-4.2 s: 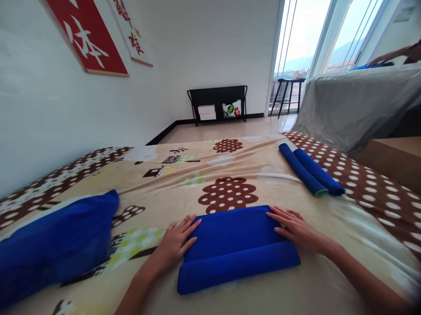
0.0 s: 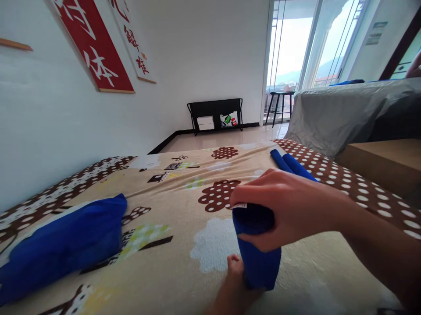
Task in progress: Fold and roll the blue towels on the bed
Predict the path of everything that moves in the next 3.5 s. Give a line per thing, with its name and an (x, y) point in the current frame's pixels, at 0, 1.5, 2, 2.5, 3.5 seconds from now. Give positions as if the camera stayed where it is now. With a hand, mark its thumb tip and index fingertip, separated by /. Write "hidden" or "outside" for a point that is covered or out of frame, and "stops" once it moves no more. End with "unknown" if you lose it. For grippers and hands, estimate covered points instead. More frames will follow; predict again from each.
blue towel: (258, 249) (298, 161) (293, 163) (295, 167) (295, 167)
blue towel: (67, 238) (67, 238) (97, 233) (141, 224) (254, 254)
right hand: (247, 232)/(241, 213) (303, 161)/(301, 157) (310, 183)/(302, 177) (267, 196)/(259, 197) (235, 223)/(241, 238)

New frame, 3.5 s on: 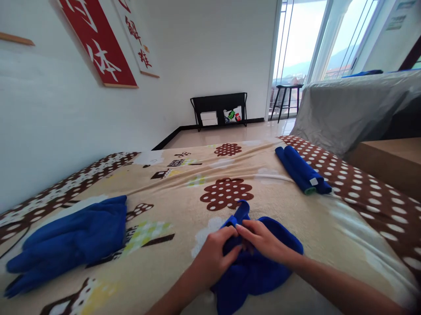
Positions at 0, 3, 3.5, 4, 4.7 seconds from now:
blue towel: (257, 261) (227, 216) (226, 225) (223, 240) (230, 235)
left hand: (240, 244)/(239, 243) (137, 250)/(129, 257) unknown

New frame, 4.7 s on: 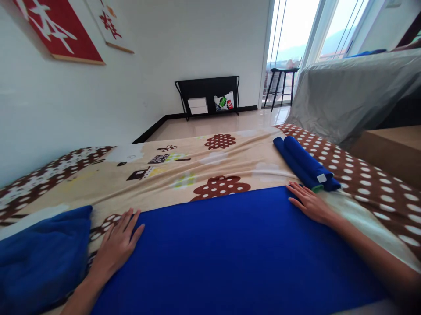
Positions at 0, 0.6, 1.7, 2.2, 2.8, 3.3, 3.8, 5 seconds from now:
blue towel: (227, 249) (221, 255) (221, 259) (219, 265) (218, 264) (224, 261) (224, 259) (236, 199)
left hand: (143, 229)/(142, 212) (200, 221)/(201, 205) unknown
right hand: (289, 202)/(284, 187) (253, 212)/(247, 198) (348, 276)/(337, 243) (243, 280)/(240, 249) (249, 243)/(244, 217) (292, 199)/(288, 186) outside/(241, 301) unknown

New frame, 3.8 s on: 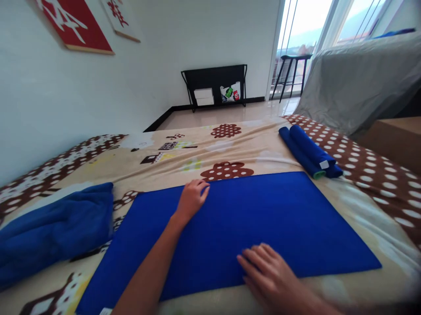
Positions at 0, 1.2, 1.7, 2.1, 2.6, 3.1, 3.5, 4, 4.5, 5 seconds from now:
blue towel: (227, 229) (238, 160) (221, 156) (229, 217) (232, 225) (233, 231) (234, 226) (233, 221) stops
left hand: (208, 188)/(209, 186) outside (106, 99)/(100, 97) (166, 275)/(166, 265) (169, 297)/(166, 288) (145, 292)/(148, 290) (199, 179)/(196, 176) (195, 177)/(193, 175) (195, 177)/(192, 174) (207, 188)/(202, 178)

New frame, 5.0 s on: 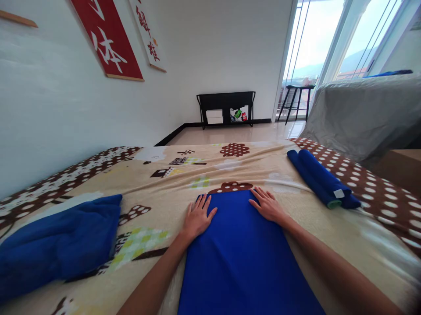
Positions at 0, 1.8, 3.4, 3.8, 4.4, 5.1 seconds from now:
left hand: (215, 209)/(211, 197) outside outside/(239, 306) outside/(191, 312) outside/(244, 305) outside/(205, 304)
right hand: (249, 201)/(249, 190) outside/(312, 313) outside/(258, 306) (313, 307)/(299, 299) (296, 295)/(283, 283) outside/(285, 288)

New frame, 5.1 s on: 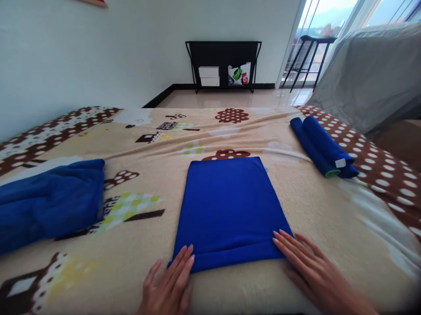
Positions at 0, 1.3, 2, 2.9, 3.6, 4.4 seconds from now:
blue towel: (229, 213) (228, 212) (229, 210) (230, 210) (229, 201) (228, 201)
left hand: (184, 281)/(197, 259) (211, 271)/(224, 253) (197, 259)/(203, 236) (177, 259)/(190, 248) (204, 236)/(210, 217) (189, 220)/(192, 202)
right hand: (287, 268)/(274, 245) (268, 265)/(250, 250) (263, 253)/(259, 228) (291, 240)/(278, 233) (255, 230)/(252, 210) (264, 208)/(260, 191)

